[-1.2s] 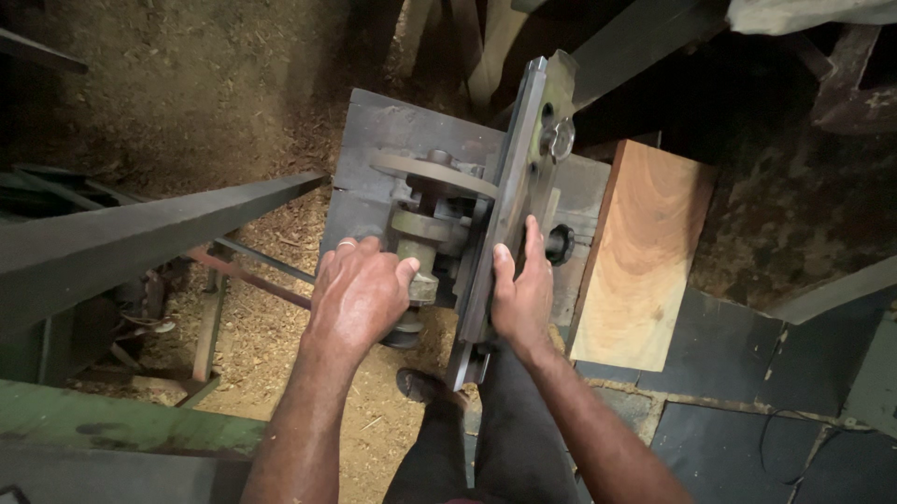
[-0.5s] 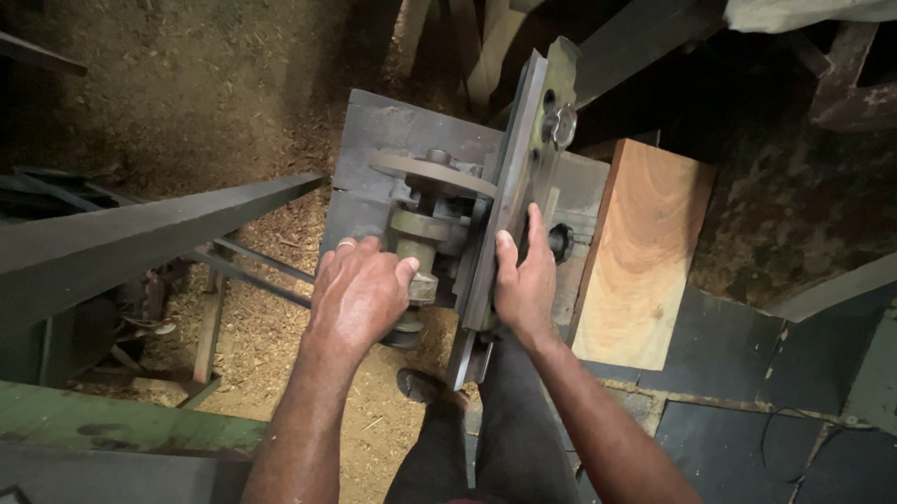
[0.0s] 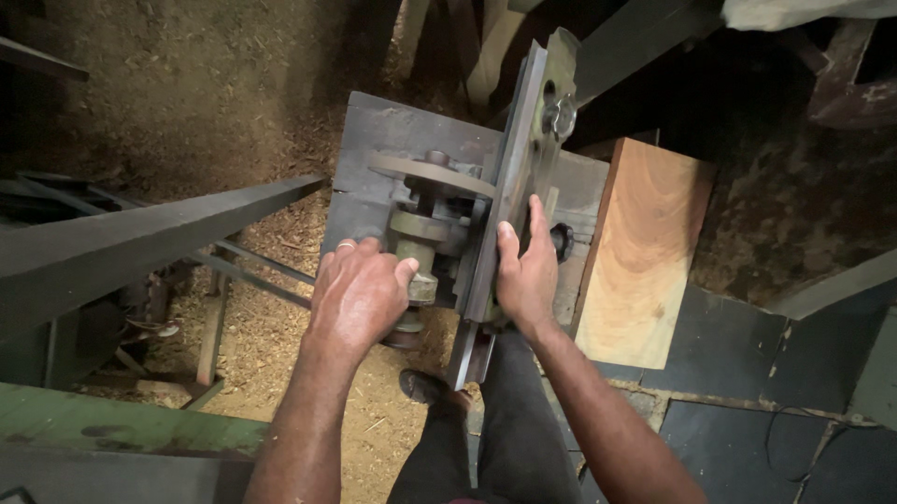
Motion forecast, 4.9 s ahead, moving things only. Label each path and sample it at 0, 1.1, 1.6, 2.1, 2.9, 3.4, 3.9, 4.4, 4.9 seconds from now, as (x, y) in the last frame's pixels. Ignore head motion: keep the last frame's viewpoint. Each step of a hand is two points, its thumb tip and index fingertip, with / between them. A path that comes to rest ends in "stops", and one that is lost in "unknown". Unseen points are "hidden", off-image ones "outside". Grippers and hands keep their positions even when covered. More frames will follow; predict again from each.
metal sliding carriage with clamped blade: (528, 175) (532, 156) (534, 148) (539, 139) (543, 119) (546, 109) (548, 99) (552, 86) (555, 77)
right hand: (506, 226)/(538, 196) (511, 207)/(545, 178) (514, 198)/(546, 171) (517, 189)/(549, 161) (524, 169)/(555, 143) (526, 160)/(557, 134) (529, 151)/(560, 127) (533, 136)/(565, 113) (537, 124)/(568, 102)

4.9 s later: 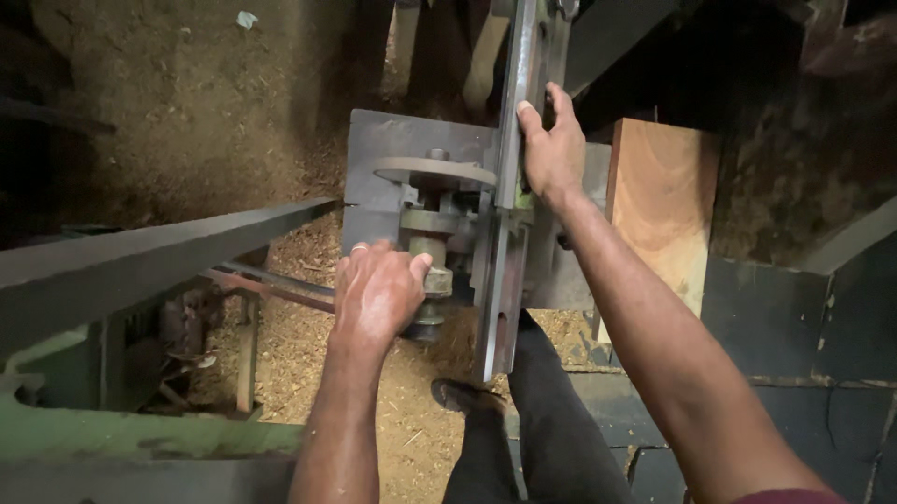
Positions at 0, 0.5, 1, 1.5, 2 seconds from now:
metal sliding carriage with clamped blade: (534, 59) (534, 35) (538, 24) (542, 35) (538, 59)
right hand: (524, 106)/(552, 82) (526, 83)/(552, 63) (533, 75)/(545, 91) (538, 92)/(541, 113) (537, 113)/(540, 135)

